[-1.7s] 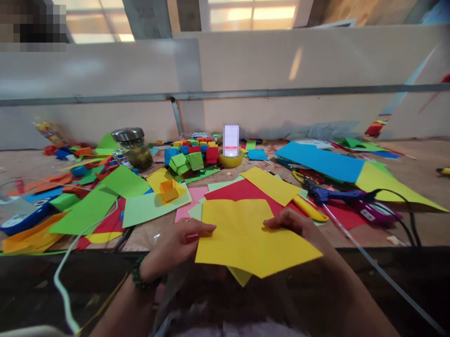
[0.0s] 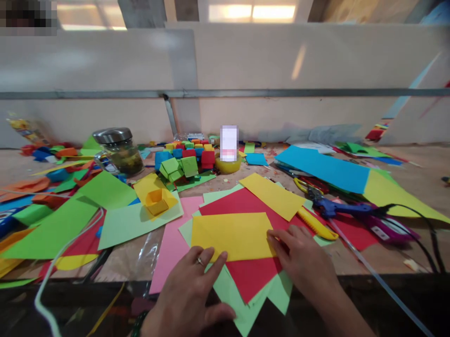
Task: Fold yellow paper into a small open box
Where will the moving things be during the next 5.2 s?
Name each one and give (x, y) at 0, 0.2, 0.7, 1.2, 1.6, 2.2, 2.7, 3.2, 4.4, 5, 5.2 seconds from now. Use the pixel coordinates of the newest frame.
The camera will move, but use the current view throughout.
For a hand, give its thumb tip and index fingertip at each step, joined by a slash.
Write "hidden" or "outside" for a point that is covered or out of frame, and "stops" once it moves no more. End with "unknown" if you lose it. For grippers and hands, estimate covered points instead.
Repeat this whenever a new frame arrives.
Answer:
left hand: (237, 324)/(227, 256) (233, 293)/(234, 257) (205, 280)/(211, 259) (216, 307)/(206, 258) (203, 298)/(198, 264) (212, 255)/(209, 245) (220, 254)/(209, 214) (212, 243)/(218, 244) (217, 293)/(218, 263) (220, 315)/(217, 267) (218, 313)/(218, 273)
right hand: (274, 237)/(272, 237) (265, 246)/(252, 246) (289, 263)/(268, 260) (288, 261)/(269, 259) (287, 263)/(273, 262) (275, 249)/(258, 250) (247, 244)/(243, 229) (243, 240)/(243, 216) (264, 274)/(248, 258) (263, 280)/(244, 266) (257, 263)/(261, 266)

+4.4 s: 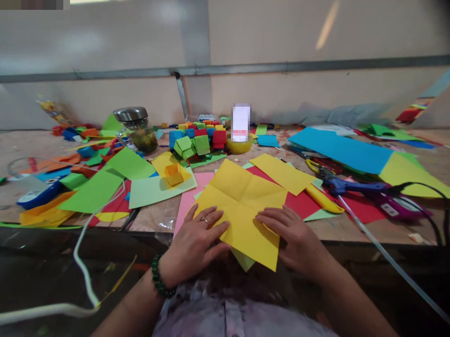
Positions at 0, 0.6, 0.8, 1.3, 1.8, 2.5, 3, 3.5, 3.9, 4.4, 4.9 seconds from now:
creased yellow paper square: (240, 206) (240, 200) (239, 197) (237, 196) (236, 194) (237, 195) (237, 194) (236, 194) (237, 195) (238, 189) (241, 196)
left hand: (228, 244)/(230, 224) (231, 259)/(229, 226) (229, 257)/(230, 230) (223, 255)/(226, 231) (227, 255)/(228, 228) (223, 252)/(228, 229) (221, 250)/(228, 229) (223, 248)/(229, 228) (248, 256)/(240, 229) (270, 290)/(243, 230) (245, 232)/(240, 227)
right hand: (270, 234)/(256, 220) (269, 238)/(252, 226) (265, 223)/(268, 227) (254, 208)/(263, 214) (254, 208)/(263, 213) (254, 208)/(262, 213) (255, 209)/(263, 214) (254, 208)/(265, 210) (254, 208)/(265, 211) (252, 220)/(250, 232) (250, 225)/(244, 228)

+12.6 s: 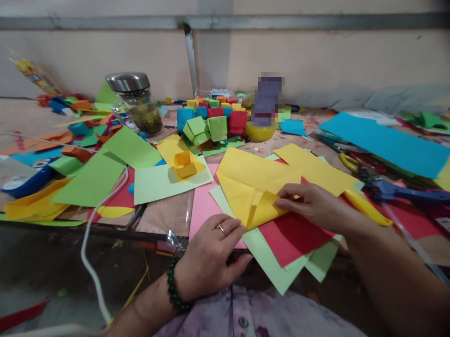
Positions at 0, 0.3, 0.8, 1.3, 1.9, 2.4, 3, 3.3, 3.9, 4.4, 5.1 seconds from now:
creased yellow paper square: (255, 186) (253, 185) (254, 186) (253, 186) (253, 186) (254, 185) (256, 185) (256, 187) (257, 187) (258, 188) (269, 193)
left hand: (249, 253)/(249, 229) (245, 250)/(253, 226) (244, 252)/(250, 229) (243, 251)/(252, 227) (244, 253)/(250, 228) (248, 258)/(253, 231) (259, 260)/(254, 243) (256, 258)/(253, 243) (294, 283)/(269, 226) (274, 274)/(254, 241) (259, 245)/(249, 241)
right hand: (274, 201)/(282, 208) (269, 197)/(274, 202) (268, 198)/(276, 202) (268, 199)/(276, 202) (268, 199)/(276, 202) (268, 199)/(277, 200) (258, 235)/(253, 232) (284, 220)/(270, 220) (297, 215)/(276, 217) (308, 221)/(283, 215) (300, 221)/(287, 220)

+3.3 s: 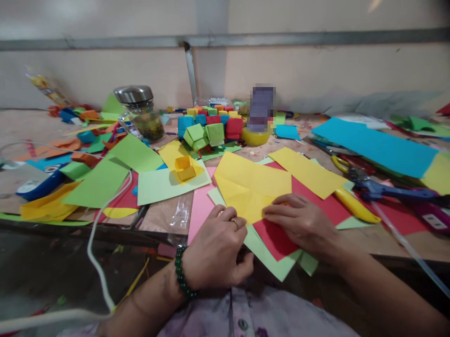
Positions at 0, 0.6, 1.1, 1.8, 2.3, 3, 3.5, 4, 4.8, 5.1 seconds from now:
creased yellow paper square: (251, 187) (252, 187) (253, 189) (263, 193) (262, 190) (262, 191) (260, 191) (259, 191) (266, 192) (263, 193)
left hand: (251, 253)/(248, 239) (286, 275)/(263, 224) (268, 269)/(249, 238) (254, 240)/(244, 238) (238, 235)/(238, 209) (234, 233)/(235, 210) (231, 228)/(234, 212) (234, 230)/(236, 213) (283, 243)/(275, 232) (267, 243)/(255, 230)
right hand: (277, 217)/(264, 218) (288, 213)/(270, 215) (300, 218)/(277, 214) (292, 219)/(280, 218) (286, 222)/(283, 219) (295, 216)/(289, 221) (292, 215)/(289, 219) (292, 215)/(291, 222) (305, 248)/(284, 238) (315, 231)/(286, 217)

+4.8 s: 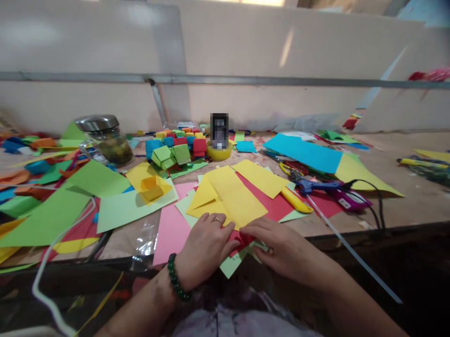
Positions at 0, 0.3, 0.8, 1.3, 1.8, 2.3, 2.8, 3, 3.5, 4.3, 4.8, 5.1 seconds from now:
left hand: (240, 240)/(235, 232) (227, 243)/(218, 234) (226, 257)/(219, 233) (223, 267)/(214, 236) (222, 267)/(217, 234) (223, 271)/(216, 237) (234, 277)/(219, 237) (235, 275)/(219, 234) (232, 263)/(223, 224) (233, 279)/(222, 235) (236, 278)/(223, 239) (233, 281)/(221, 243)
right hand: (257, 240)/(240, 235) (264, 225)/(242, 218) (250, 220)/(246, 224) (234, 206)/(241, 208) stops

